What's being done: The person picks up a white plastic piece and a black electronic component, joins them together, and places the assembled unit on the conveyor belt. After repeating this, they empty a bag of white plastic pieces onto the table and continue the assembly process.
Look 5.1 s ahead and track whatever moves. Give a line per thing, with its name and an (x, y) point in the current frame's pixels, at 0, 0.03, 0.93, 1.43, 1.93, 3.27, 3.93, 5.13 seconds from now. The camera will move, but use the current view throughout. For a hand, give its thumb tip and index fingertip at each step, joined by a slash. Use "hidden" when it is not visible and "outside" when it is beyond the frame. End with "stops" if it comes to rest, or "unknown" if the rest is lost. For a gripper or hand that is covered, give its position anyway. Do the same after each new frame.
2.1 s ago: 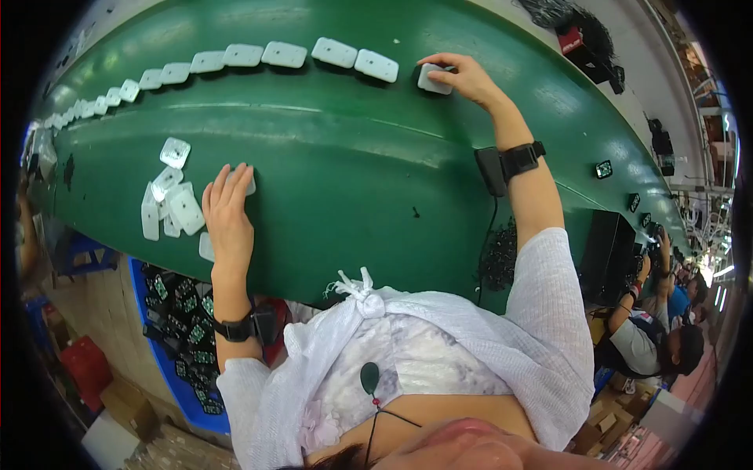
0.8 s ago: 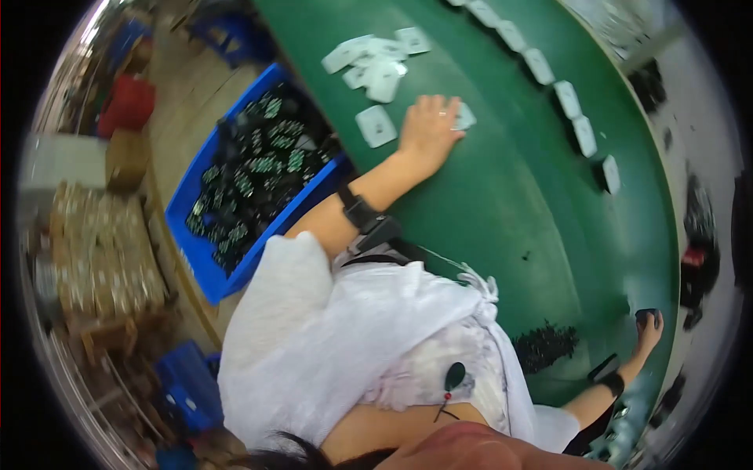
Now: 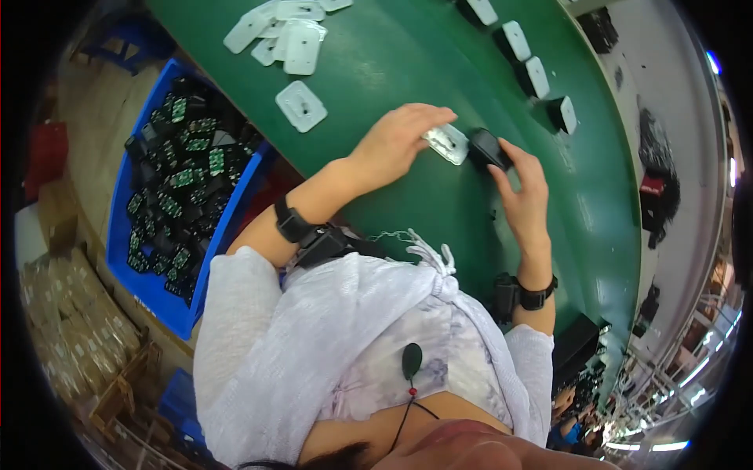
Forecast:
black unit with white cover: (564, 114) (564, 114) (564, 114) (564, 114) (564, 114) (537, 86) (535, 74) (535, 74)
white plastic cover: (446, 142) (446, 142) (492, 144) (516, 146) (569, 139) (574, 134) (555, 109) (555, 98)
black electronic component: (489, 150) (485, 148) (465, 136) (525, 128) (566, 144) hidden hidden (545, 102)
white plastic cover: (301, 106) (301, 106) (301, 106) (301, 106) (315, 116) (358, 111) (409, 120) (436, 113)
left hand: (425, 142)/(454, 118) (422, 138)/(451, 113) (433, 143)/(454, 116) (450, 161)/(440, 135) (286, 113)/(315, 88) (345, 127)/(355, 88) (378, 127)/(404, 101) (406, 116)/(427, 96)
right hand: (496, 168)/(505, 142) (491, 166)/(501, 140) (472, 140)/(475, 121) (521, 146)/(534, 119) (573, 135)/(575, 124) (525, 98)/(558, 77) (542, 121)/(570, 100) (530, 325)/(551, 343)

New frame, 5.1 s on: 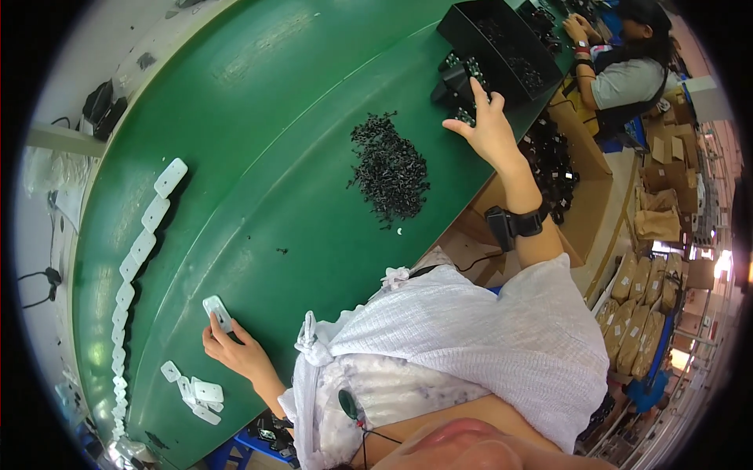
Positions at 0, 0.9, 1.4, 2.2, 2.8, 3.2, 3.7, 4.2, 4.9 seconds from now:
white plastic cover: (218, 314) (229, 306) (229, 303) (224, 300) hidden hidden hidden (207, 294) (185, 166)
black electronic component: hidden hidden (430, 37) (223, 260) (227, 301) (228, 296) (218, 285) (200, 293) (192, 175)
left hand: (231, 322)/(211, 313) (245, 316)/(214, 310) (240, 304)/(226, 280) (235, 308)/(212, 298) (238, 322)/(219, 299) (245, 321)/(222, 300) (232, 296)/(211, 296) (223, 295)/(225, 284) (170, 368)/(165, 374)
right hand: (445, 122)/(476, 79) (451, 62)/(434, 43) (429, 43)/(421, 12) (244, 247)/(215, 239) (242, 284)/(217, 295) (242, 274)/(220, 291) (223, 279)/(204, 277) (206, 287)/(191, 273) (183, 160)/(178, 152)

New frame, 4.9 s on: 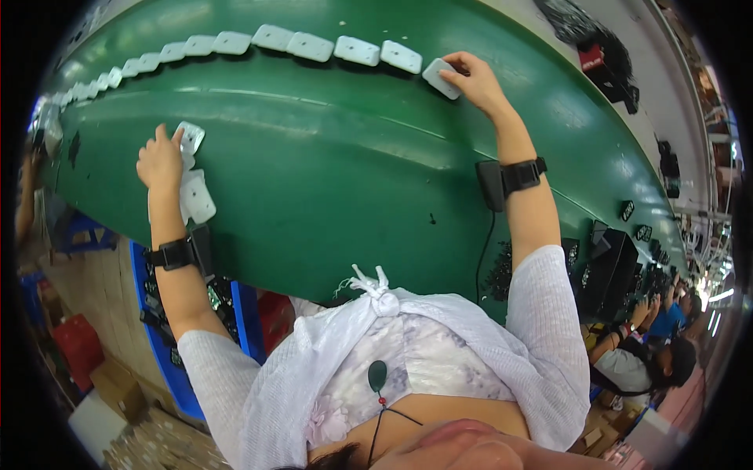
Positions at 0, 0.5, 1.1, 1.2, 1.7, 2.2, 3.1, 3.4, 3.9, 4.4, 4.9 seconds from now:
white plastic cover: (442, 78) (426, 64) stops
black electronic component: (433, 86) (418, 72) stops
white plastic cover: (189, 136) (181, 139) (268, 142) (299, 157) (390, 187) (374, 189) (377, 202) (370, 198) (384, 189) (399, 179) (481, 103)
black electronic component: hidden (603, 233) (591, 223) (591, 211) (491, 179) (400, 188) (450, 162) (388, 191) (371, 201) (391, 162) (475, 84)
left hand: (179, 131)/(164, 126) (183, 126)/(172, 115) (265, 149)/(271, 118) (290, 165)/(300, 132) (372, 199)/(392, 173) (354, 195)/(374, 166) (362, 213)/(390, 189) (346, 194)/(357, 157) (336, 204)/(369, 183) (380, 187)/(381, 177) (266, 133)/(249, 115)
right hand: (441, 71)/(441, 60) (498, 88)/(506, 75) (582, 226)/(595, 213) (582, 213)/(595, 201) (492, 184)/(503, 159) (415, 197)/(407, 167) (457, 173)/(465, 144) (405, 202)/(406, 169) (389, 213)/(382, 184) (405, 184)/(407, 144) (488, 94)/(491, 75)

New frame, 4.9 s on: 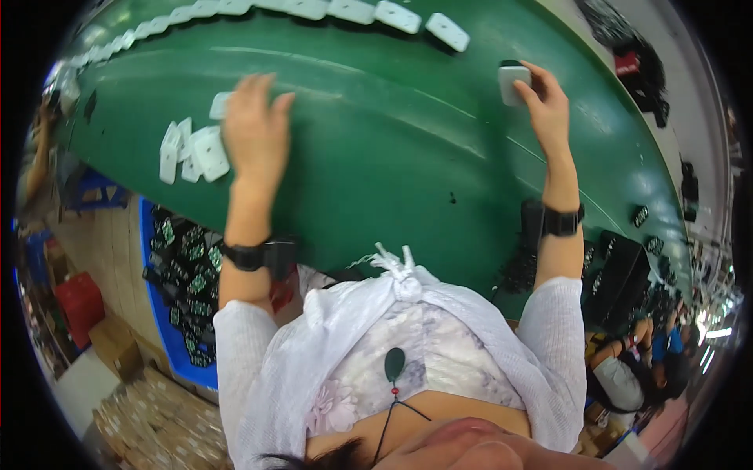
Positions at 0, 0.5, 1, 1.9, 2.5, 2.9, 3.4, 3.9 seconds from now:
white plastic cover: (514, 86) (488, 52) (471, 42) stops
black electronic component: (511, 66) (479, 61) (464, 52) stops
white plastic cover: (222, 106) (239, 112) (242, 114) (313, 117) (406, 158) (420, 168) (401, 150) hidden
black electronic component: hidden hidden hidden (591, 193) (463, 151) (480, 138) (426, 153) (414, 155)
left hand: (286, 94)/(269, 75) (241, 120)/(239, 99) (251, 112)/(230, 90) (304, 131)/(306, 98) (391, 172)/(408, 139) (405, 180)/(444, 172) (383, 150)/(408, 126) (372, 160)/(408, 139)
right hand: (522, 79)/(526, 60) (477, 48)/(471, 38) (578, 90)/(586, 85) (591, 206)/(604, 190) (475, 174)/(481, 144) (482, 158)/(494, 129) (434, 173)/(440, 146) (424, 173)/(422, 144)

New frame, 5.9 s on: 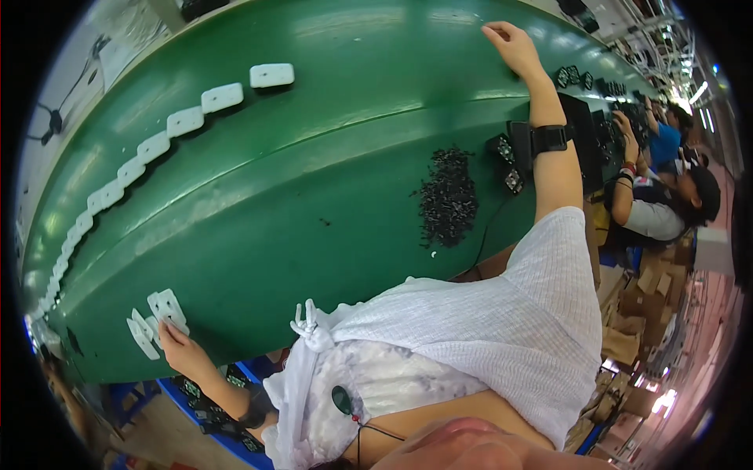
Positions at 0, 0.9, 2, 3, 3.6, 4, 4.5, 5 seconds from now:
white plastic cover: (173, 320) (243, 236) hidden (259, 215) (292, 80) (276, 78) stops
black electronic component: hidden (375, 142) (263, 234) (246, 193) (297, 92) (278, 91) stops
white plastic cover: (161, 303) (161, 303) (161, 303) (161, 303) (187, 280) (186, 277) (252, 242) (275, 221)
black electronic component: hidden (509, 66) (509, 66) (509, 66) (509, 66) (509, 66) (469, 55) (342, 157)
left hand: (167, 321)/(158, 318) (247, 253)/(229, 229) (255, 264)/(254, 230) (269, 242)/(267, 229) (199, 268)/(174, 272) (196, 289)/(171, 276) (248, 264)/(233, 238) (266, 242)/(252, 214)
right hand: (483, 29)/(487, 25) (386, 153)/(372, 124) (287, 230)/(260, 224) (269, 203)/(255, 170) (294, 75)/(291, 68) (374, 26)/(382, 17) (466, 52)/(471, 43) (362, 156)/(350, 131)

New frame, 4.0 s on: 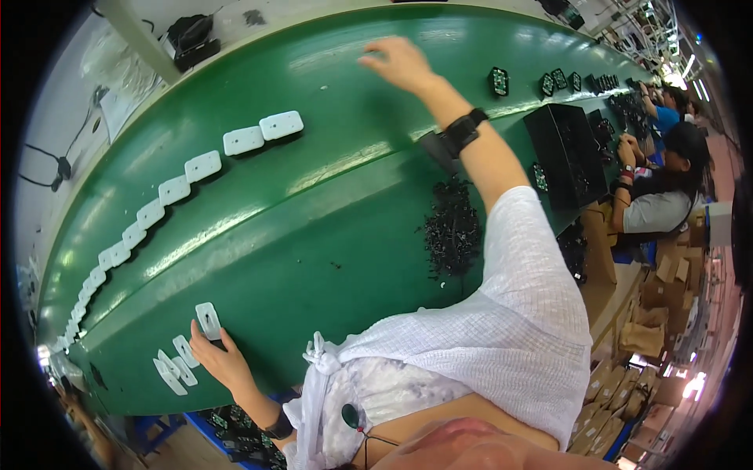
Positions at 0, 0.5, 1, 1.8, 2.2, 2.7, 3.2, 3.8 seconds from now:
white plastic cover: (208, 321) (269, 287) (287, 269) hidden hidden (276, 270) (311, 221) (310, 124)
black electronic component: (499, 81) (461, 79) (345, 205) (272, 288) (277, 275) (260, 263) (301, 205) (306, 118)
white plastic cover: (186, 350) (186, 350) (186, 350) (186, 350) (186, 350) (186, 350) (186, 350) (206, 338)
left hand: (219, 331)/(194, 320) (267, 307)/(251, 285) (283, 286)/(267, 263) (277, 299)/(273, 270) (285, 282)/(270, 261) (284, 271)/(286, 265) (222, 325)/(207, 323) (212, 337)/(193, 329)
right hand: (363, 63)/(370, 51) (458, 76)/(461, 65) (366, 198)/(352, 175) (305, 273)/(281, 265) (299, 259)/(279, 243) (282, 255)/(265, 232) (323, 193)/(305, 165) (317, 111)/(310, 100)

